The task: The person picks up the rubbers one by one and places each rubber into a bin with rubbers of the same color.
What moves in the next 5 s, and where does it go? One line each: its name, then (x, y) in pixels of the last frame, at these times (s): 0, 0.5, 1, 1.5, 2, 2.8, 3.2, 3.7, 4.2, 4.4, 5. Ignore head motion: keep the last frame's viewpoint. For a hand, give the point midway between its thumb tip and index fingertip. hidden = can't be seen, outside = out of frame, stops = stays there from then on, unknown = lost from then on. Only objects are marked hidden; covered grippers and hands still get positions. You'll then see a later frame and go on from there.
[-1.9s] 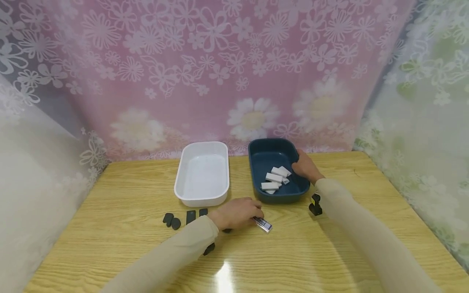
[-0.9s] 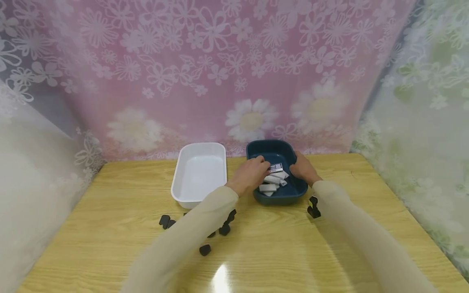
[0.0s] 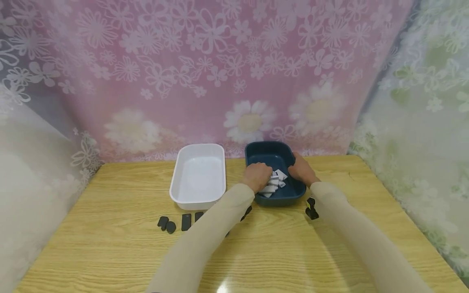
black pentagonal rubber: (224, 232) (224, 232) (224, 232) (224, 232) (224, 232) (224, 232) (224, 232) (225, 229) (217, 199) (210, 176) (204, 175)
left hand: (272, 176) (274, 181) (260, 161) (215, 151) (188, 158) (184, 170) stops
right hand: (297, 160) (296, 159) (294, 151) (266, 146) (232, 153) (218, 164) (220, 205) (225, 232) (219, 202) (213, 178) (208, 177)

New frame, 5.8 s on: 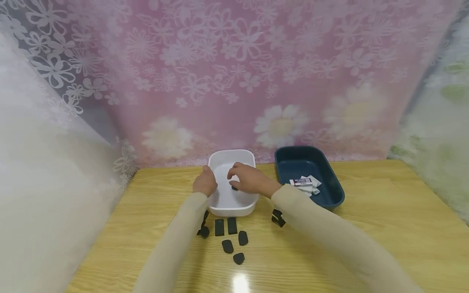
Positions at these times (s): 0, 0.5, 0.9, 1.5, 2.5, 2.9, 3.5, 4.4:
black oblong rubber: (243, 238) (243, 238) (243, 238) (238, 214) (237, 191) stops
right hand: (233, 182) (242, 227) (247, 241) (242, 217) (243, 188) (242, 188) (238, 244) (242, 259)

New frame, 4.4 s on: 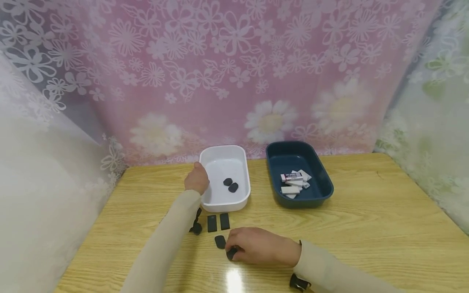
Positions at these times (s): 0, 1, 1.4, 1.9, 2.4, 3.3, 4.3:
black rounded triangular rubber: (232, 253) (219, 185) (218, 189) stops
black rectangular rubber: (225, 221) (225, 221) (225, 221) (225, 221) (225, 221) (224, 228) (217, 190)
right hand: (235, 254) (223, 188) (223, 190) (223, 193) (227, 215) (228, 229) (220, 194)

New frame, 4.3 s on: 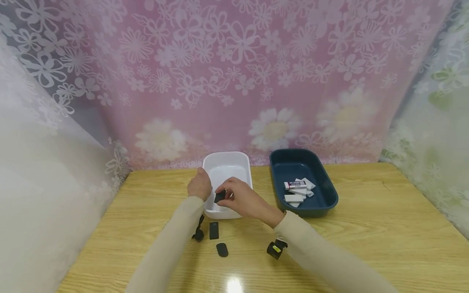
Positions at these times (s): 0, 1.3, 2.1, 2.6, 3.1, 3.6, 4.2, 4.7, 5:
black oval rubber: (222, 250) (222, 250) (222, 249) (221, 248) (229, 195) (234, 196) (236, 204) stops
right hand: (223, 200) (225, 200) (225, 253) (223, 248) (231, 199) (241, 197) (236, 197) (251, 161) (252, 166)

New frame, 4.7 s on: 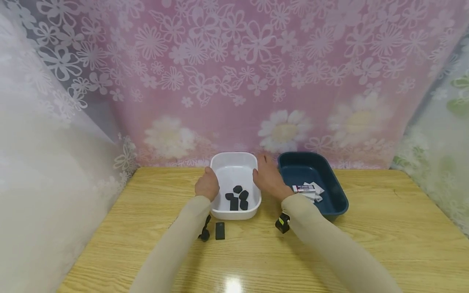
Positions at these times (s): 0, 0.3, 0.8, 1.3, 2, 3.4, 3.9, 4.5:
black irregular notched rubber: hidden hidden hidden (197, 228) (197, 229) (227, 195) (224, 192) (224, 192)
left hand: (217, 178) (216, 178) (216, 172) (199, 205) (206, 230) (229, 196) (221, 191) (212, 230)

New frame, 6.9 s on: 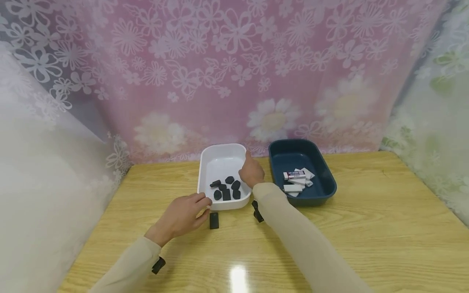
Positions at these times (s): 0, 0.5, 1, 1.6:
black rectangular rubber: (214, 221) (215, 221) (214, 221) (216, 188)
left hand: (214, 208) (224, 222) (224, 229) (227, 191)

